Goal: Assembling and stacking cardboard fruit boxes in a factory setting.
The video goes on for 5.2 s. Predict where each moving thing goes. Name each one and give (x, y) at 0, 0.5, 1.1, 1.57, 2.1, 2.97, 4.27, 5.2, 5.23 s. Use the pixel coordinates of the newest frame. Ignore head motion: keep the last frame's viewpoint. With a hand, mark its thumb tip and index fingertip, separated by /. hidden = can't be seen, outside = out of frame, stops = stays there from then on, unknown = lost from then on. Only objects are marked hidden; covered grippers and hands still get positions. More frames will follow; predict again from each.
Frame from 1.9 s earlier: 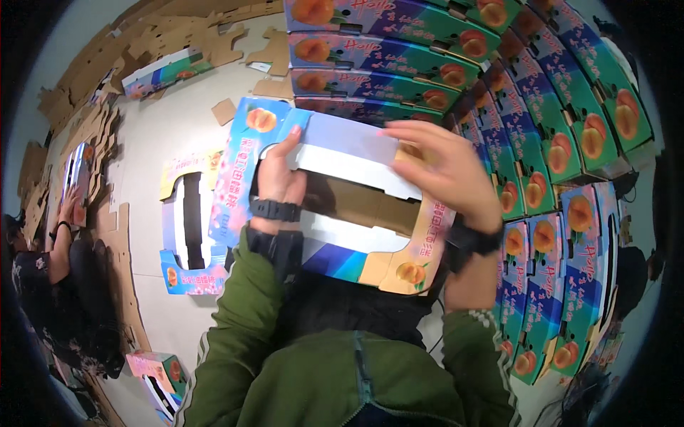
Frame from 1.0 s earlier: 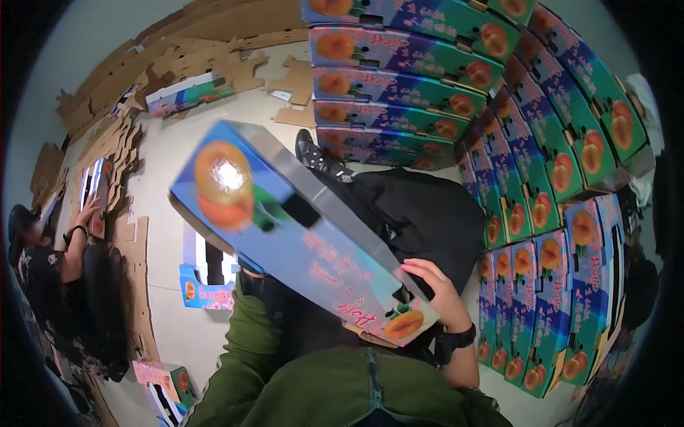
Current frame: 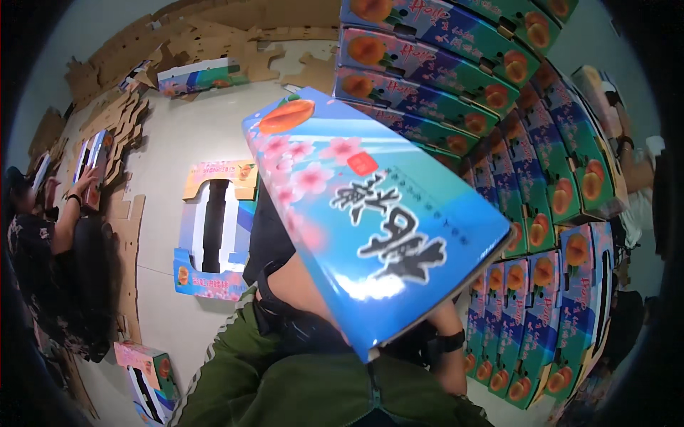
peach-print cardboard box: (369, 219) (349, 193) (355, 193) (386, 164) (624, 201) (608, 118) (615, 129) stops
left hand: (341, 334)/(376, 269) (285, 114)/(303, 96) (282, 145)/(298, 141) (381, 195)/(382, 131) (414, 309)/(419, 302) (361, 279)/(362, 276) (326, 276)/(321, 272) (355, 282)/(350, 277) (354, 284)/(351, 279)
right hand: (419, 294)/(412, 277) (475, 302)/(457, 255) (412, 288)/(452, 236) (423, 309)/(415, 274) (593, 320)/(598, 277) (649, 163)/(636, 158) (573, 203)/(576, 201) (492, 257)/(513, 257) (492, 258)/(514, 257)

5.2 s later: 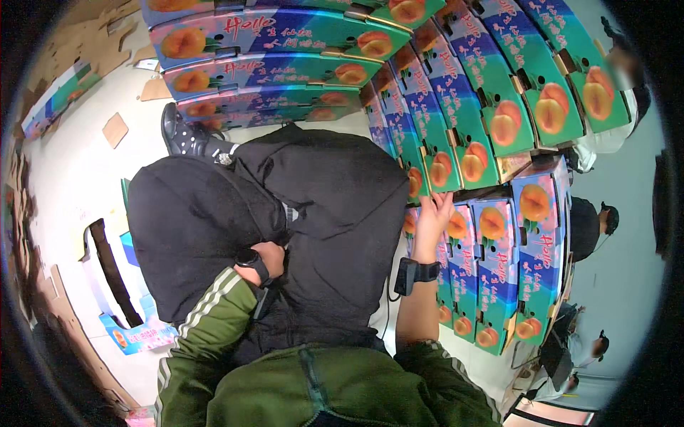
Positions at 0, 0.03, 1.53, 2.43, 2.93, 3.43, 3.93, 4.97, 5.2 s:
peach-print cardboard box: (572, 53) (572, 53) (586, 67) (588, 62) (558, 12) (547, 43) hidden hidden hidden
stack of peach-print boxes: (476, 96) (476, 96) (482, 83) (485, 79) (472, 46) (468, 58) (456, 57) (437, 10) (434, 10)
left hand: (277, 257)/(272, 253) (278, 260)/(273, 255) (442, 119)/(432, 112) (433, 107)/(431, 100) (411, 63)/(409, 73) (392, 60)/(396, 67) (371, 67)/(375, 73) (387, 49)/(368, 37) (411, 64)/(384, 35)
right hand: (424, 196)/(449, 189) (424, 196)/(449, 190) (488, 189)/(480, 173) (464, 194)/(459, 180) (461, 120)/(450, 104) (473, 128)/(463, 124) (493, 118)/(478, 106) (455, 66)/(448, 62) (457, 66)/(447, 68)

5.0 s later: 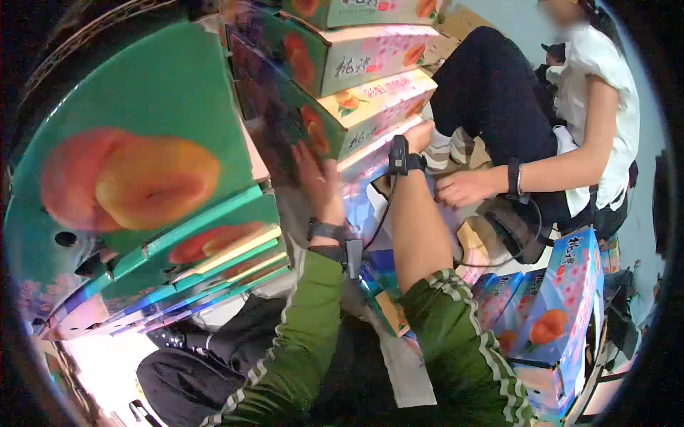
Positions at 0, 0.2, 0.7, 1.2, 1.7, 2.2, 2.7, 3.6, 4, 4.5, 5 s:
stack of peach-print boxes: (353, 85) (347, 89) (357, 99) (374, 98) stops
peach-print cardboard box: (561, 320) (561, 320) (561, 320) (561, 320) (561, 320) (561, 320) (562, 314) (439, 202) (432, 209) (411, 250) (411, 250)
peach-print cardboard box: (518, 315) (518, 315) (518, 315) (518, 315) (518, 315) (518, 315) (518, 315) (518, 315) (518, 315) (518, 315) (528, 346)
left hand: (321, 161)/(296, 148) (360, 165)/(310, 142) (353, 163)/(313, 134) (344, 201)/(331, 175) (335, 351)/(340, 327) (276, 379)/(277, 365) (279, 380)/(280, 368) (282, 374)/(281, 363) stops
right hand: (423, 120)/(414, 114) (427, 117)/(416, 121) (413, 121)/(410, 124) (401, 137)/(407, 131) (379, 305)/(378, 297) unknown

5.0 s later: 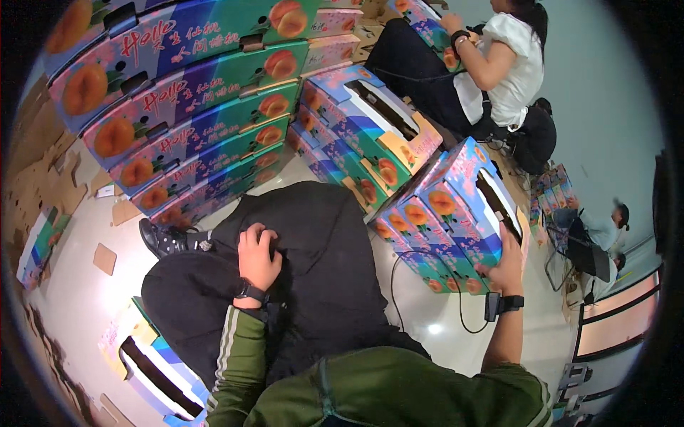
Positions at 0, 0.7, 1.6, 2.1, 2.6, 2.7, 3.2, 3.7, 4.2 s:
peach-print cardboard box: (476, 208) (391, 95) (373, 100) stops
right hand: (481, 269)/(503, 223) (387, 129)/(406, 91) (390, 144)/(395, 134) (368, 180)/(367, 163) (360, 165)/(362, 150) (361, 165)/(363, 151) (360, 172)/(359, 158) (416, 141)/(430, 115) (411, 146)/(423, 126)

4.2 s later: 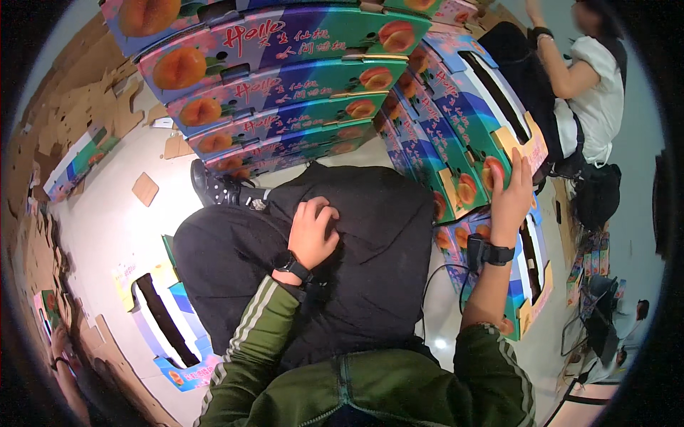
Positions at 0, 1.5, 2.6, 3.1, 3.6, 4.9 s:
peach-print cardboard box: hidden hidden hidden (147, 304) (147, 304) (119, 302)
left hand: (332, 232)/(334, 217) (333, 231)/(332, 217) (336, 230)/(334, 216) (335, 230)/(334, 216) (334, 231)/(333, 217) (140, 348)/(125, 335)
right hand: (499, 167)/(517, 150) (446, 187)/(459, 167) (452, 178)/(454, 179) (447, 169)/(450, 171) (477, 149)/(492, 122) (461, 222)/(458, 215)

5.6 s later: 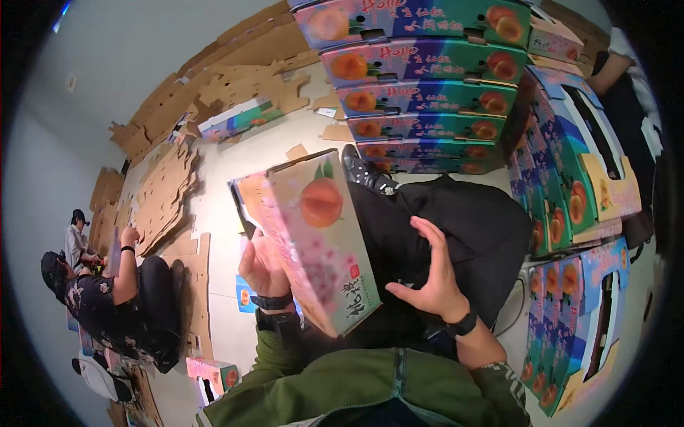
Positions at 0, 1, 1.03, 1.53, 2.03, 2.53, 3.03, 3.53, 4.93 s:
peach-print cardboard box: (305, 240) (436, 120) (457, 120) (620, 125) (597, 126) (596, 117) stops
left hand: (246, 246)/(261, 212) (355, 319)/(363, 322) (359, 312)/(366, 316) (401, 275)/(405, 279) (407, 288)/(407, 288) (409, 290)/(410, 289) (412, 284)/(415, 284) (417, 283)/(420, 283) (420, 278)/(421, 282)
right hand: (392, 283)/(419, 226) (527, 262)/(501, 231) (542, 264)/(518, 229) (653, 223)/(643, 205) (651, 190)/(628, 196) (650, 191)/(654, 215) unknown

